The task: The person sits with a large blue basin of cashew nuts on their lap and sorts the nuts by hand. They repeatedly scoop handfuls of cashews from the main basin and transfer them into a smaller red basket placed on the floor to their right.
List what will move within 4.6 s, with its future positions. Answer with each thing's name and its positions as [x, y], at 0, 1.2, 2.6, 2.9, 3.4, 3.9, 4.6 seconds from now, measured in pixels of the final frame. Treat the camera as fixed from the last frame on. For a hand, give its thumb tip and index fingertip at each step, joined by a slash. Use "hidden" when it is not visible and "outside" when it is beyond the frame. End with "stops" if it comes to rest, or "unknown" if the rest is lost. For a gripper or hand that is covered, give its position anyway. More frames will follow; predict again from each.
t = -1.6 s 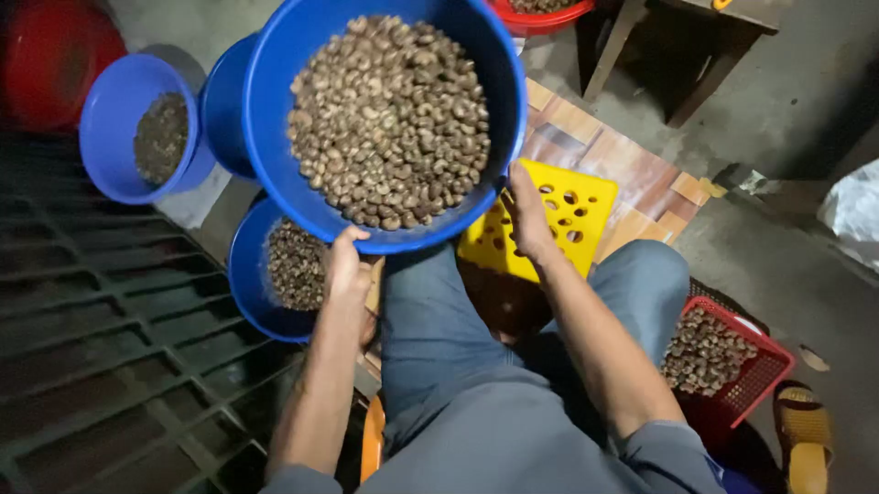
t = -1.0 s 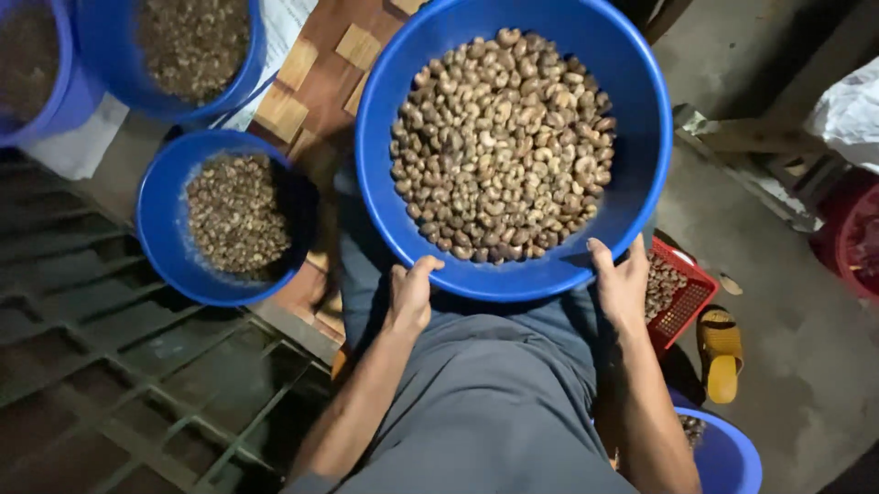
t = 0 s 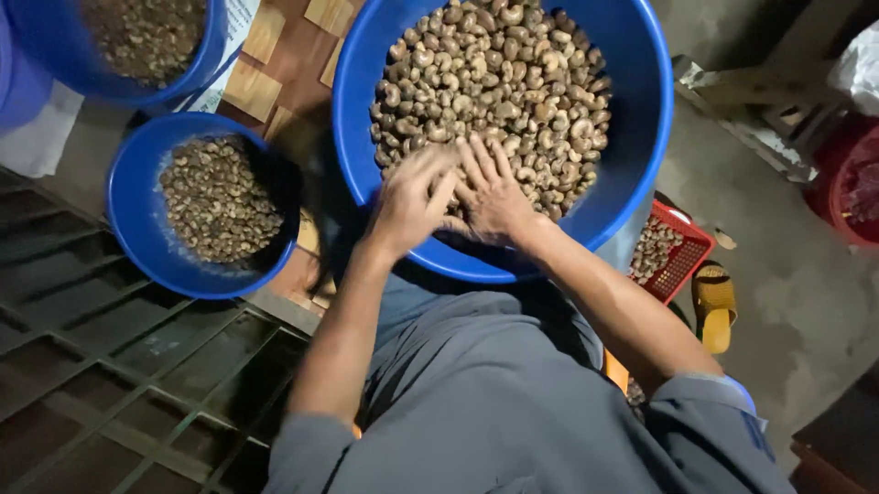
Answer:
left hand: [451, 173]/[462, 156] [409, 116]/[413, 108] [405, 43]/[417, 46] [429, 48]/[435, 42] [445, 67]/[438, 55] [401, 23]/[415, 45] [437, 54]/[436, 71]
right hand: [459, 203]/[441, 165] [473, 152]/[456, 117] [480, 114]/[485, 111] [491, 102]/[502, 85] [464, 95]/[459, 70] [533, 60]/[521, 51] [498, 83]/[507, 66]

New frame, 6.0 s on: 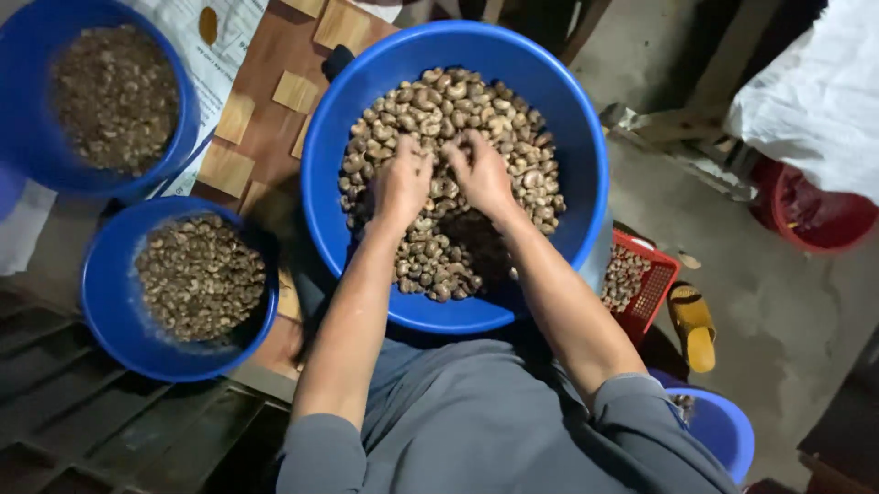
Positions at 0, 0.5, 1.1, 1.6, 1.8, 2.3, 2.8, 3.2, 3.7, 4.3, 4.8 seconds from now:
handful of cashews: hidden hidden hidden [456, 170] [448, 172] [455, 186] [653, 233] hidden hidden hidden hidden
left hand: [431, 155]/[417, 151] [378, 120]/[398, 124] [429, 128]/[429, 111] [431, 120]/[428, 117] [427, 123]/[424, 120] [433, 167]/[438, 152] [432, 185]/[436, 175] [435, 188]/[436, 184] [458, 189]/[463, 174] [424, 188]/[430, 179] [425, 203]/[427, 199]
right hand: [447, 143]/[455, 142] [472, 125]/[477, 138] [445, 180]/[444, 175] [443, 161]/[449, 169] [444, 138]/[426, 156] [450, 140]/[434, 163] [684, 204]/[658, 209] [645, 275]/[634, 276] [672, 242]/[667, 229] [461, 213]/[461, 190] [466, 185]/[471, 171]

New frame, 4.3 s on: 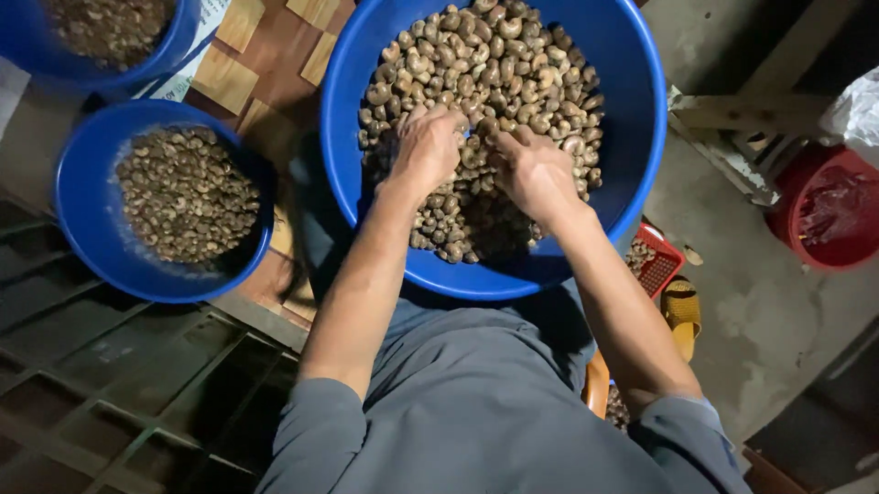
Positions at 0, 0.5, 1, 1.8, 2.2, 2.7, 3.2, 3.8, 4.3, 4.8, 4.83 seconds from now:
handful of cashews: hidden hidden hidden [538, 146] [537, 148] [536, 151] [577, 138] [577, 133] hidden hidden hidden
left hand: [455, 138]/[463, 130] [455, 156]/[457, 152] [463, 126]/[460, 127] [442, 166]/[444, 165] [459, 139]/[444, 137] [461, 131]/[465, 137] [457, 140]/[452, 122] [479, 101]/[479, 88] [485, 74]/[480, 59] [457, 28]/[475, 34] [457, 29]/[471, 40]
right hand: [494, 173]/[498, 147] [506, 143]/[515, 128] [487, 163]/[494, 157] [547, 107]/[538, 131] [487, 162]/[497, 151] [531, 134]/[525, 131] [602, 88]/[583, 112] [597, 89]/[579, 102] [566, 88]/[565, 88] [542, 92]/[554, 70] [540, 90]/[556, 73]

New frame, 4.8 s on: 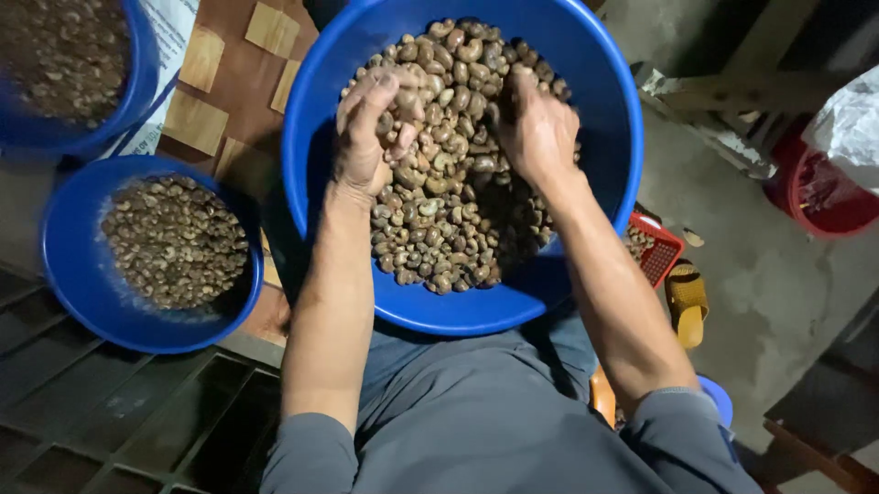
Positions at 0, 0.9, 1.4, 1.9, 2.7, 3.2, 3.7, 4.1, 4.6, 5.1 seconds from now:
handful of cashews: hidden hidden [503, 99] hidden hidden [514, 154] hidden hidden hidden [496, 162]
left hand: [399, 84]/[417, 89] [387, 93]/[393, 84] [424, 111]/[414, 100] [423, 130]/[409, 103] [360, 83]/[368, 84] [416, 146]/[405, 143] [401, 132]/[396, 134] [373, 101]/[372, 112] [399, 112]/[395, 107] [413, 118]/[407, 113]
right hand: [503, 115]/[517, 97] [485, 74]/[494, 56] [498, 63]/[494, 72] [447, 77]/[441, 78] [427, 106]/[430, 106] [514, 102]/[505, 134] [423, 158]/[429, 140] [445, 140]/[446, 126] [412, 152]/[424, 139] [501, 119]/[478, 135]

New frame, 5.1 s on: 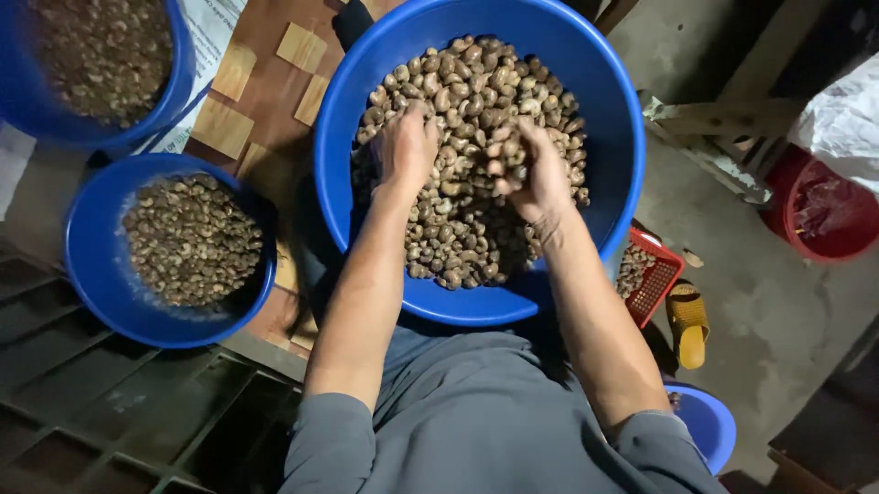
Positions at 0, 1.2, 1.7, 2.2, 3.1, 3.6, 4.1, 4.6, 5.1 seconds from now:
handful of cashews: [512, 158] [701, 264] [638, 287] hidden hidden hidden hidden hidden hidden
left hand: [435, 121]/[429, 117] [549, 185]/[561, 166] [447, 177]/[451, 166] [498, 163]/[505, 145] [509, 180]/[514, 172] [485, 164]/[487, 160] [500, 186]/[489, 177] [453, 145]/[463, 137] [465, 187]/[469, 183]
right hand: [518, 118]/[496, 134] [736, 246]/[705, 237] [653, 270]/[643, 272] [671, 204]/[679, 188] [601, 122]/[579, 135] [515, 158]/[533, 153] [538, 153]/[554, 144] [517, 201]/[523, 188] [552, 160]/[542, 149]

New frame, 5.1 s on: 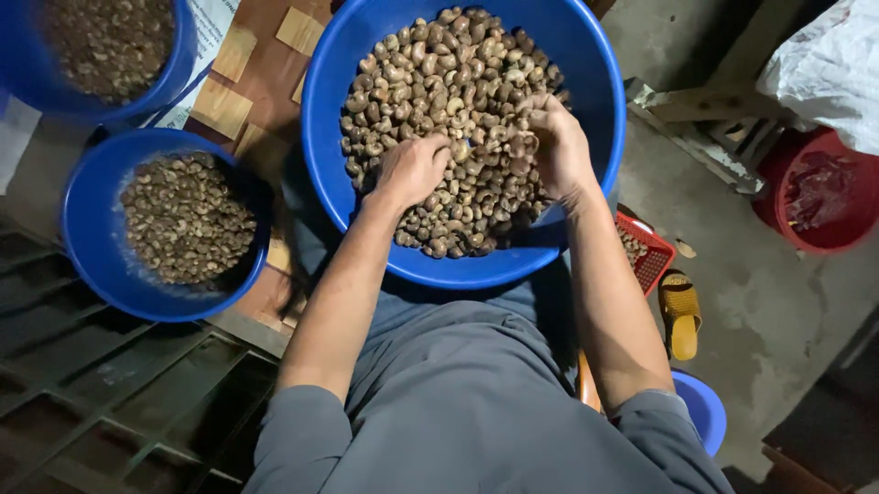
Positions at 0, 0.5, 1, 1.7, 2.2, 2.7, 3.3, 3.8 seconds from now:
handful of cashews: [527, 140] hidden hidden hidden hidden hidden [553, 106] hidden
left hand: [446, 151]/[452, 149] [449, 145]/[456, 145] [454, 147]/[447, 147] [468, 143]/[463, 141] [474, 145]/[468, 145] [404, 80]/[421, 82] [438, 166]/[437, 144] [441, 163]/[423, 141]
right hand: [528, 117]/[520, 108] [467, 139]/[470, 121] [504, 86]/[499, 89] [502, 125]/[510, 120] [496, 131]/[508, 126] [500, 132]/[513, 126] [577, 64]/[545, 79] [496, 119]/[498, 138]

